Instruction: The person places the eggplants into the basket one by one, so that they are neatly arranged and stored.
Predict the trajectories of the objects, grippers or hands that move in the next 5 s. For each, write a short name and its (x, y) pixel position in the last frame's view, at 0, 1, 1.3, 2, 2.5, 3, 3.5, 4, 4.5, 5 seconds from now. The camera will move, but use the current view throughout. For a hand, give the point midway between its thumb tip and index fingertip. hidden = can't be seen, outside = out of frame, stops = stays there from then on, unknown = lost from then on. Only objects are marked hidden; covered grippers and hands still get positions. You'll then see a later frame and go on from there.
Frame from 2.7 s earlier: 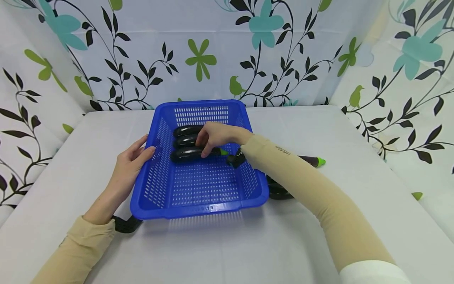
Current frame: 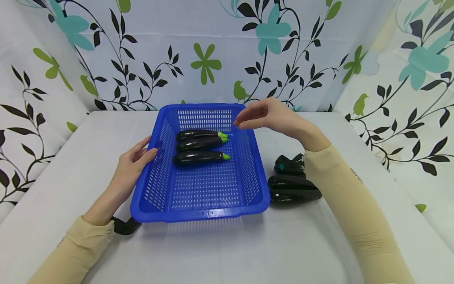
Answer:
dark purple eggplant: (307, 169) (307, 169) (307, 169) (301, 167) (300, 167) (299, 165) (301, 166) (301, 166) (303, 162) (298, 153)
right hand: (235, 124) (284, 150) (293, 157) (293, 163) (291, 164) (292, 163) (292, 163) (293, 163) (296, 160) (293, 150)

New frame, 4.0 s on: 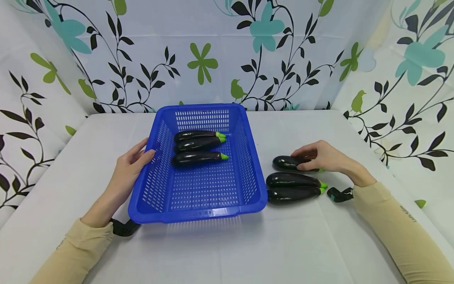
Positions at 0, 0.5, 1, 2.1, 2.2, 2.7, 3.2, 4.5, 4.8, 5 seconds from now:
dark purple eggplant: (296, 164) (298, 160) (294, 151) (237, 138) (230, 134) (208, 133) (191, 137) (190, 164) (192, 166) (194, 168)
right hand: (290, 162) (294, 158) (290, 149) (231, 135) (226, 133) (202, 130) (182, 135) (181, 161) (184, 163) (184, 166)

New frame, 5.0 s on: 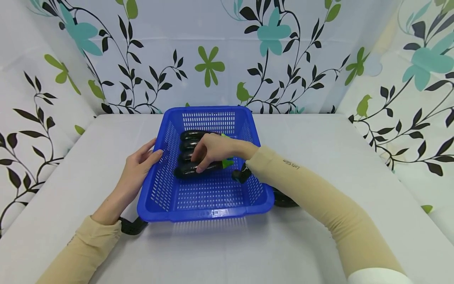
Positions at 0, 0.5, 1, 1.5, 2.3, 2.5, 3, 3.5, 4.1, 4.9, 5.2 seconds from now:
right hand: (191, 166) (194, 169) (193, 166) (194, 161) (190, 147) (199, 140) (236, 131) (267, 149) (289, 169) (287, 181) (286, 180)

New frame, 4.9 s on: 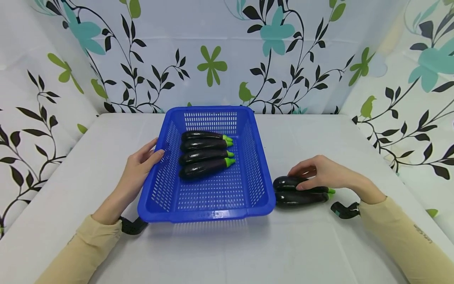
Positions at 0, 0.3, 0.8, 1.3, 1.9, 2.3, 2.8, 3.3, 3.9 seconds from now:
dark purple eggplant: (301, 185) (300, 183) (301, 181) (302, 176) (301, 162) (284, 153) (259, 154) (229, 152) (203, 151)
right hand: (289, 182) (288, 182) (289, 178) (291, 172) (291, 158) (275, 150) (251, 152) (219, 149) (190, 149)

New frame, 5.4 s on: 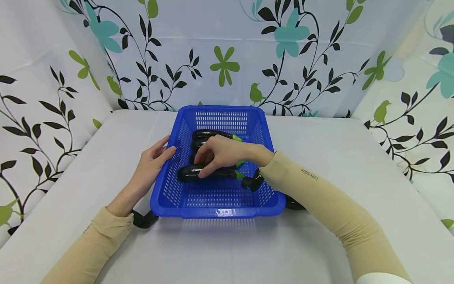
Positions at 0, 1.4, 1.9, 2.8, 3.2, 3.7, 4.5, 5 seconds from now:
dark purple eggplant: (208, 174) (216, 182) stops
dark purple eggplant: (294, 204) (294, 204) (294, 204) (294, 204) (294, 204) (294, 204) (294, 204) (317, 198)
right hand: (194, 171) (201, 176) (200, 172) (231, 145) (268, 146) (292, 172) (300, 192) (298, 196)

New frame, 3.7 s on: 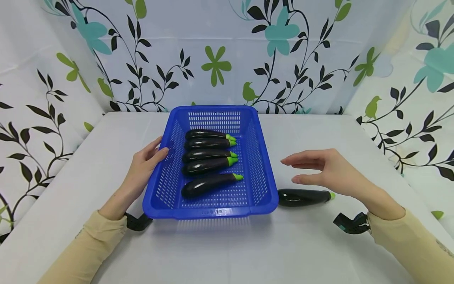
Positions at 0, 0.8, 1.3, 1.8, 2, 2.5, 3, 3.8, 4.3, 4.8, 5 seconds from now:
dark purple eggplant: (304, 197) (304, 197) (302, 196) (303, 196) (303, 196) (303, 194) (312, 180) (283, 157) (247, 154) (216, 161) (209, 164)
right hand: (284, 170) (292, 189) (291, 194) (291, 193) (290, 193) (292, 191) (301, 176) (271, 152) (235, 149) (201, 156) (193, 159)

